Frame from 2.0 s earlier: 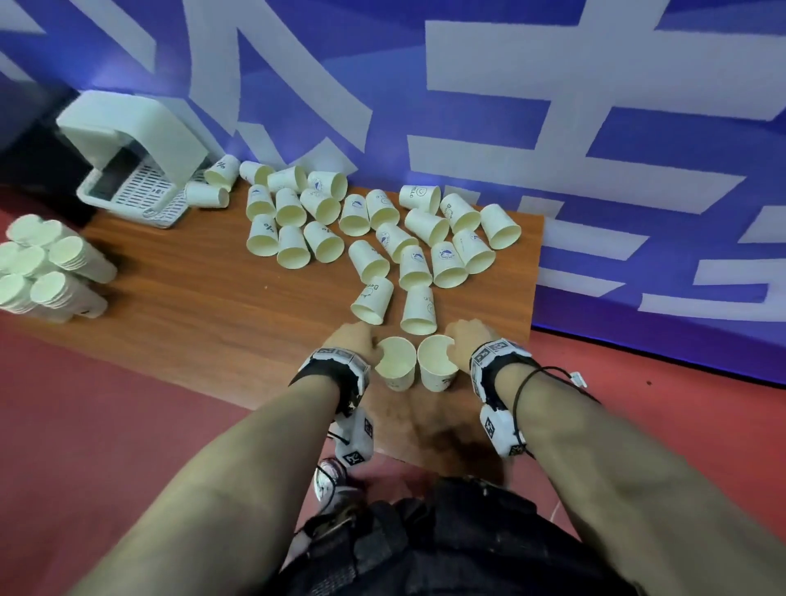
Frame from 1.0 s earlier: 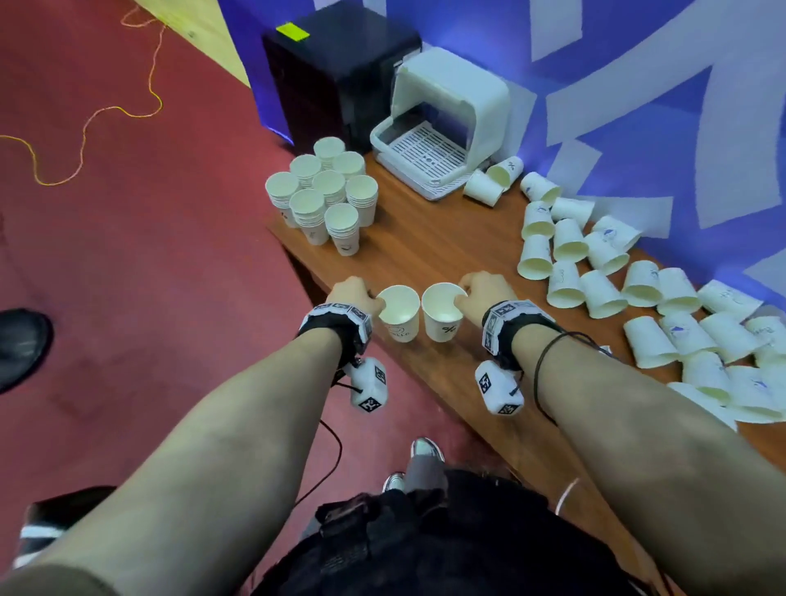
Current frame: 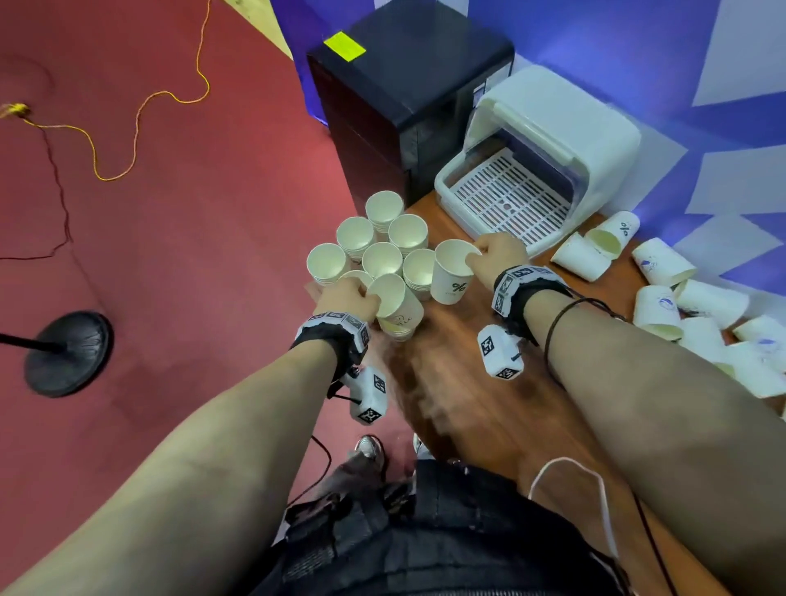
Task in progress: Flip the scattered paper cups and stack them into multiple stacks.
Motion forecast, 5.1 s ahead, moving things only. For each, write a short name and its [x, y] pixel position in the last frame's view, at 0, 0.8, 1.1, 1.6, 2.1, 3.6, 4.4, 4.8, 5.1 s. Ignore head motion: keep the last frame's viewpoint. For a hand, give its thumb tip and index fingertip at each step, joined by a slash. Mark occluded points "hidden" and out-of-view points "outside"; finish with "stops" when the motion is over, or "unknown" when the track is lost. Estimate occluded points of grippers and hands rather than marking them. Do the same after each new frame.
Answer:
white paper cup with percent sign: [453, 270] [425, 262] stops
white paper cup: outside outside outside outside outside outside outside outside [764, 594]
left hand: [368, 298]/[366, 302] [373, 291]/[371, 298] [398, 280]/[395, 289] [520, 325]/[514, 331] [675, 483]/[657, 482] outside outside outside [752, 561]/[731, 541]
right hand: [471, 260]/[471, 263] [445, 252]/[443, 260] [468, 268]/[465, 273] [626, 397]/[610, 405] outside outside outside outside outside

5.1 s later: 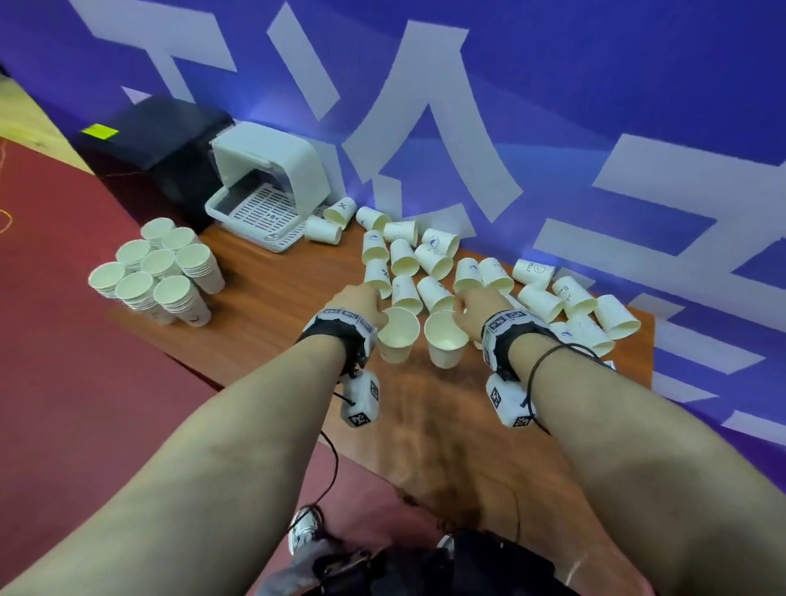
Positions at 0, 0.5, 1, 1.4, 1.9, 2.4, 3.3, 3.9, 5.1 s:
white paper cup: [397, 334] [247, 319] [208, 252] [170, 230] [135, 197] [145, 210] [155, 228] stops
white paper cup: [446, 338] [287, 319] [249, 249] [209, 228] [174, 220] [177, 226] [178, 237] stops
left hand: [377, 315]/[371, 313] [227, 297]/[224, 300] [184, 228]/[178, 236] [146, 209]/[150, 215] [110, 189]/[114, 190] [124, 198]/[124, 198] [141, 211]/[146, 218] [249, 256]/[247, 262] [489, 319]/[477, 324]
right hand: [450, 303]/[461, 313] [300, 289]/[301, 297] [258, 218]/[262, 231] [215, 199]/[217, 208] [183, 195]/[186, 203] [185, 199]/[188, 208] [199, 229]/[199, 239] [307, 285]/[304, 300] [556, 382]/[551, 386]

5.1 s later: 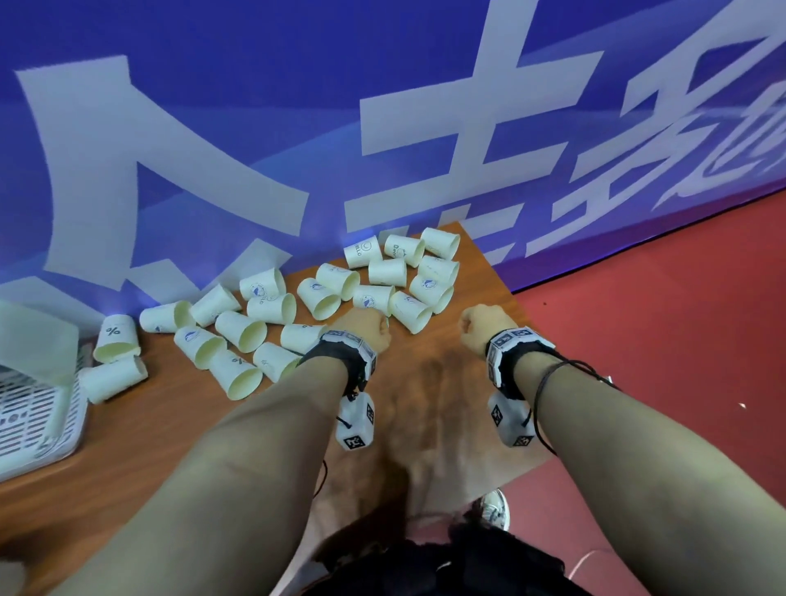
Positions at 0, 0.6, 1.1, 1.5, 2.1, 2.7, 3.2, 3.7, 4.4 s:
white paper cup with blue logo: [431, 292] [431, 292] [436, 287] [432, 285] [460, 286] [386, 393] [237, 537] outside outside
white paper cup with blue logo: [438, 270] [438, 270] [437, 270] [439, 271] [481, 266] [422, 364] [294, 480] [85, 546] outside
left hand: [383, 325]/[376, 336] [439, 290]/[429, 294] [444, 298]/[439, 291] [444, 292]/[437, 287] [447, 276]/[436, 269] [360, 395]/[357, 405] [181, 550]/[182, 557] outside outside
right hand: [470, 331]/[467, 336] [507, 260]/[496, 264] [468, 265]/[451, 256] [466, 258]/[450, 253] [493, 239]/[482, 243] [426, 320]/[431, 329] [281, 437]/[300, 445] [44, 509]/[60, 519] outside

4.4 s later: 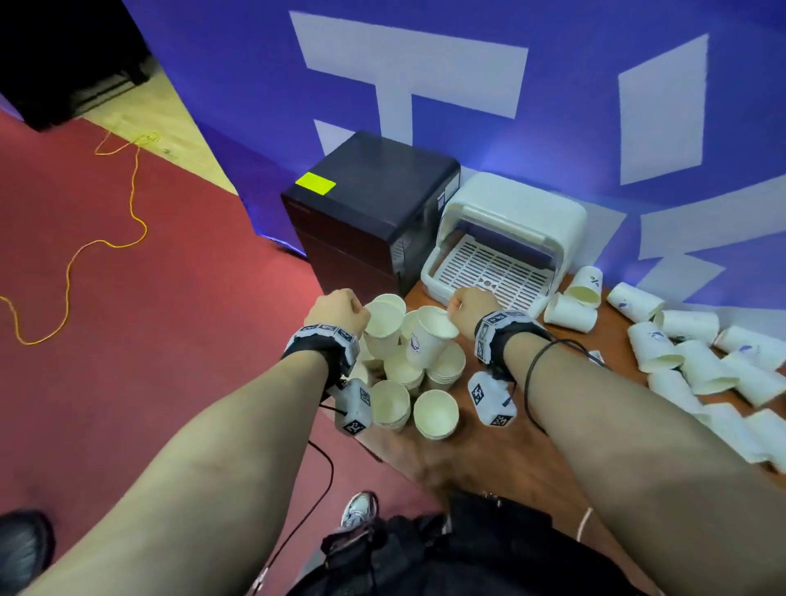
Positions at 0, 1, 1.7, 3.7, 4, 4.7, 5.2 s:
white paper cup with blue logo: [382, 327] [366, 342] stops
white paper cup with blue logo: [430, 335] [399, 357] hidden hidden hidden hidden hidden
left hand: [360, 314]/[360, 318] [341, 316]/[338, 320] [440, 353]/[435, 357] outside outside outside outside
right hand: [454, 297]/[454, 309] [432, 341]/[428, 347] [510, 405]/[503, 412] outside outside outside outside

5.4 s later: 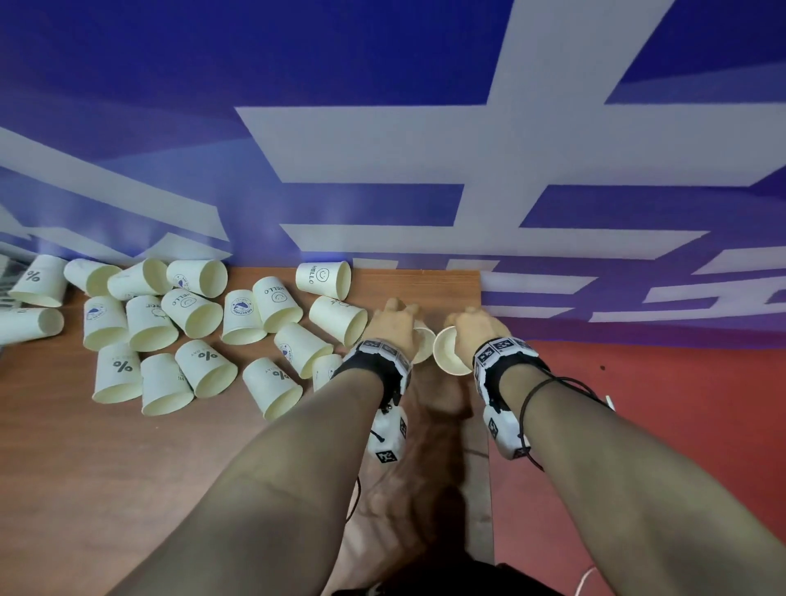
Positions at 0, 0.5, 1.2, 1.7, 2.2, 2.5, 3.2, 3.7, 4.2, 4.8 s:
white paper cup with smiley: [420, 343] [419, 363] [326, 457] [218, 553] outside outside outside outside outside outside
white paper cup: [450, 351] [464, 377] [371, 487] [309, 560] outside outside outside outside outside outside
left hand: [408, 329]/[413, 314] [396, 348]/[392, 340] [286, 452]/[273, 460] [163, 566]/outside outside outside outside outside outside outside
right hand: [470, 340]/[449, 327] [487, 368]/[476, 354] [395, 489]/[400, 480] [317, 557]/[332, 541] outside outside outside outside outside outside

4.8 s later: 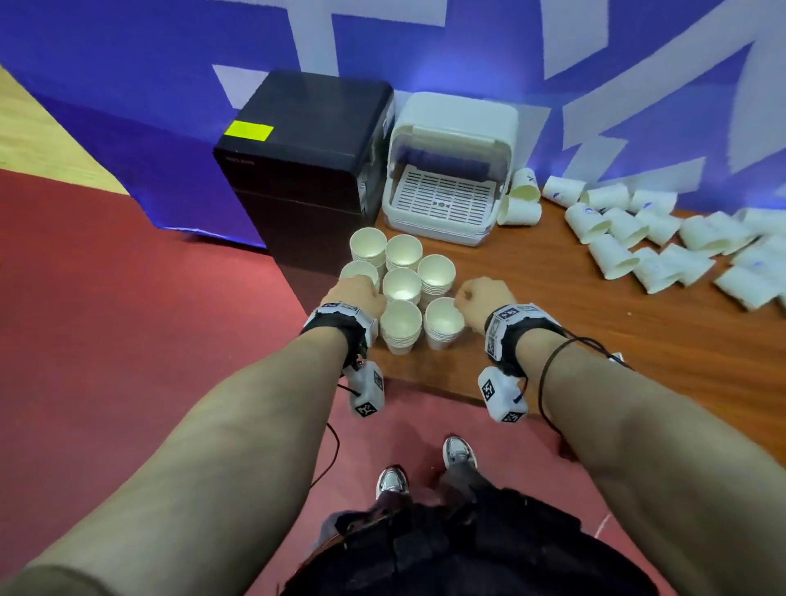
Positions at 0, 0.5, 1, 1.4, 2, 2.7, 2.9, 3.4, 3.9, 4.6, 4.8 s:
white paper cup with percent sign: [745, 286] [745, 286] [745, 286] [745, 286] [755, 288] [739, 299] [745, 304] [717, 307] [615, 340] [454, 302] [444, 309]
white paper cup with blue logo: outside outside outside outside outside [779, 310] outside [759, 317] [648, 327] [491, 287] [469, 273]
left hand: [377, 299]/[371, 306] [565, 303]/[553, 307] [743, 330]/[722, 333] [783, 301]/[768, 305] outside/[769, 272] [773, 297]/[750, 277] [763, 286]/[753, 277] [735, 290]/[718, 292] [619, 328]/[611, 333] [446, 295]/[438, 301] [432, 300]/[428, 305]
right hand: [466, 296]/[464, 310] [674, 349]/[663, 359] outside outside outside outside outside outside [698, 307]/[695, 313] [527, 256]/[515, 258] [502, 239]/[493, 242]

